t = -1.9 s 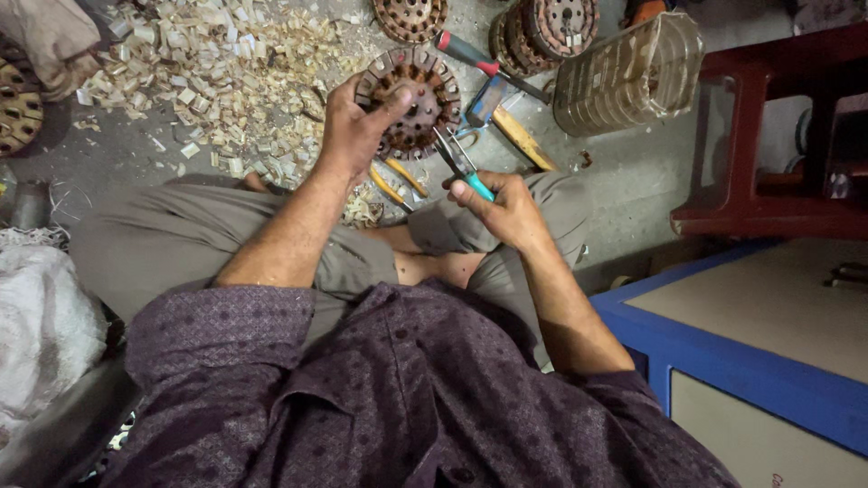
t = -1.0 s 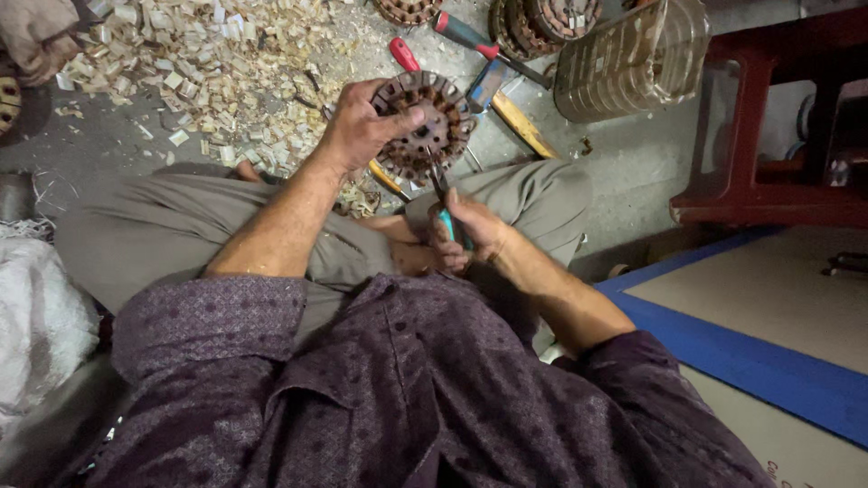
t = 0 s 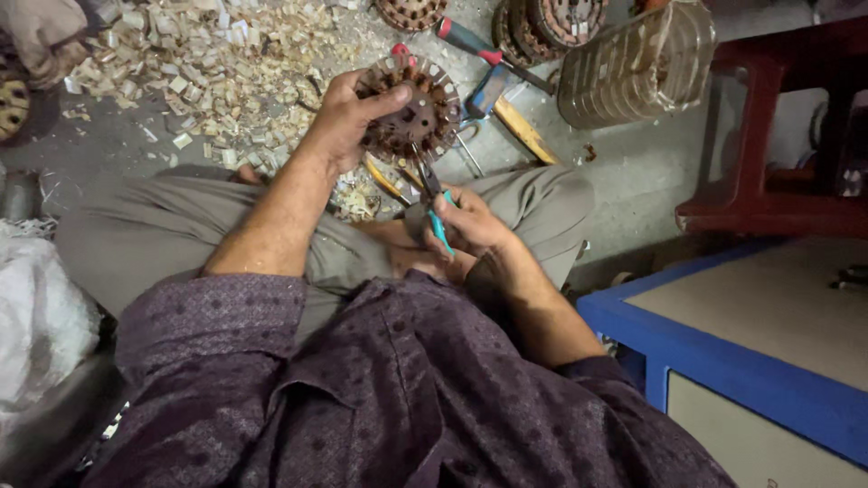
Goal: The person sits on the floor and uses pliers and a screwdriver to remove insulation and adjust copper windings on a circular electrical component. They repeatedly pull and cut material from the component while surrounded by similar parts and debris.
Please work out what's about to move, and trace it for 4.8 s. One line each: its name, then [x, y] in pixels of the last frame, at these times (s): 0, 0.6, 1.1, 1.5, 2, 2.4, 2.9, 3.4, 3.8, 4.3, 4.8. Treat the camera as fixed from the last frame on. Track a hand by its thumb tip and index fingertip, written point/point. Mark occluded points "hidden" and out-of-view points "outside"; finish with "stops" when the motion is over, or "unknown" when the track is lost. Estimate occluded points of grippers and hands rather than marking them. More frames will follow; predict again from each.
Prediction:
round motor stator with copper windings: [407, 106] [405, 97] [415, 109] [409, 111] [391, 87] [394, 76] [389, 82] [403, 91] [408, 100] [427, 126] [402, 100]
teal-handled long-nose pliers: [434, 194] [450, 192] [448, 177] [448, 176] [721, 102] [673, 110] [453, 162] [448, 161] [440, 170] [444, 202] [440, 174]
left hand: [402, 93]/[402, 77] [399, 85]/[394, 74] [413, 97]/[411, 85] [417, 103]/[402, 93] [386, 74]/[381, 67] [389, 68]/[394, 55] [393, 86]/[375, 73] [409, 99]/[400, 80] [413, 107]/[408, 85] [426, 129]/[427, 111] [409, 102]/[397, 87]
right hand: [444, 199]/[430, 214] [460, 207]/[445, 218] [450, 182]/[447, 207] [445, 191]/[468, 189] [690, 127]/[717, 113] [662, 141]/[675, 136] [452, 180]/[448, 186] [443, 168]/[438, 190] [443, 174]/[433, 208] [455, 196]/[446, 241] [433, 186]/[443, 198]

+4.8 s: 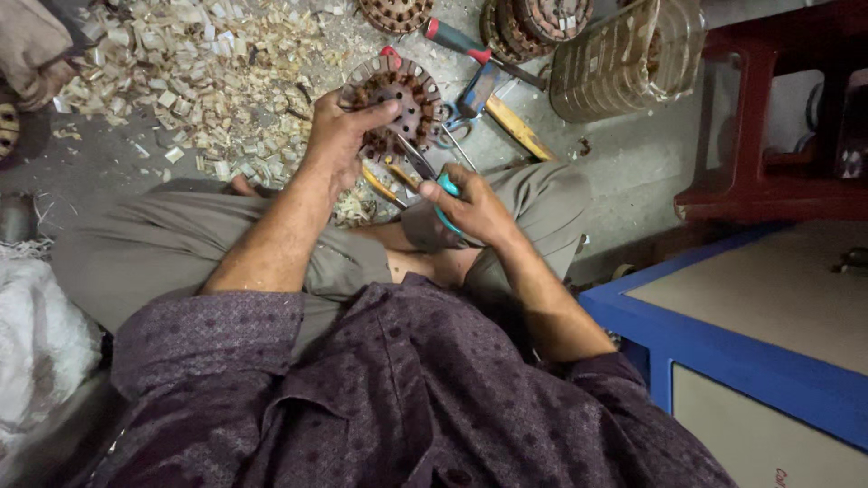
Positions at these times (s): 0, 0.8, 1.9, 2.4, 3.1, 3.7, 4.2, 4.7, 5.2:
round motor stator with copper windings: [391, 106] [395, 107] [425, 151] [400, 110] [388, 99] [398, 114] [412, 126] [385, 111] [386, 97]
teal-handled long-nose pliers: [433, 178] [465, 174] [455, 231] [435, 189] [442, 199] [434, 181] [433, 200] [419, 184] [416, 188]
left hand: [396, 108]/[384, 94] [395, 109]/[382, 92] [425, 153]/[432, 131] [361, 76]/[401, 82] [390, 96]/[369, 81] [403, 110]/[397, 90] [412, 128]/[410, 110] [389, 97]/[354, 71] [385, 93]/[365, 69]
right hand: [426, 190]/[437, 200] [459, 196]/[477, 206] [471, 215]/[468, 268] [449, 174]/[432, 212] [440, 217]/[437, 219] [435, 182]/[435, 206] [442, 195]/[435, 238] [424, 188]/[423, 221] [417, 196]/[405, 214]

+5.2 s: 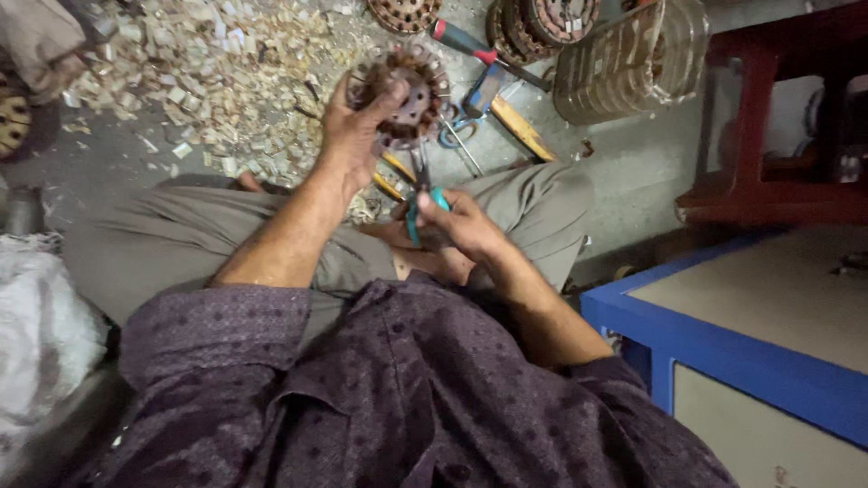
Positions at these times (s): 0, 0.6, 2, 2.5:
teal-handled long-nose pliers: [423, 190] [447, 174] [436, 178] [430, 175]
left hand: [400, 94]/[379, 69] [413, 102]/[394, 74] [411, 98]/[389, 62] [417, 105]/[400, 76]
right hand: [424, 197]/[411, 215] [435, 188]/[445, 201] [429, 188]/[435, 195] [430, 180]/[431, 200]

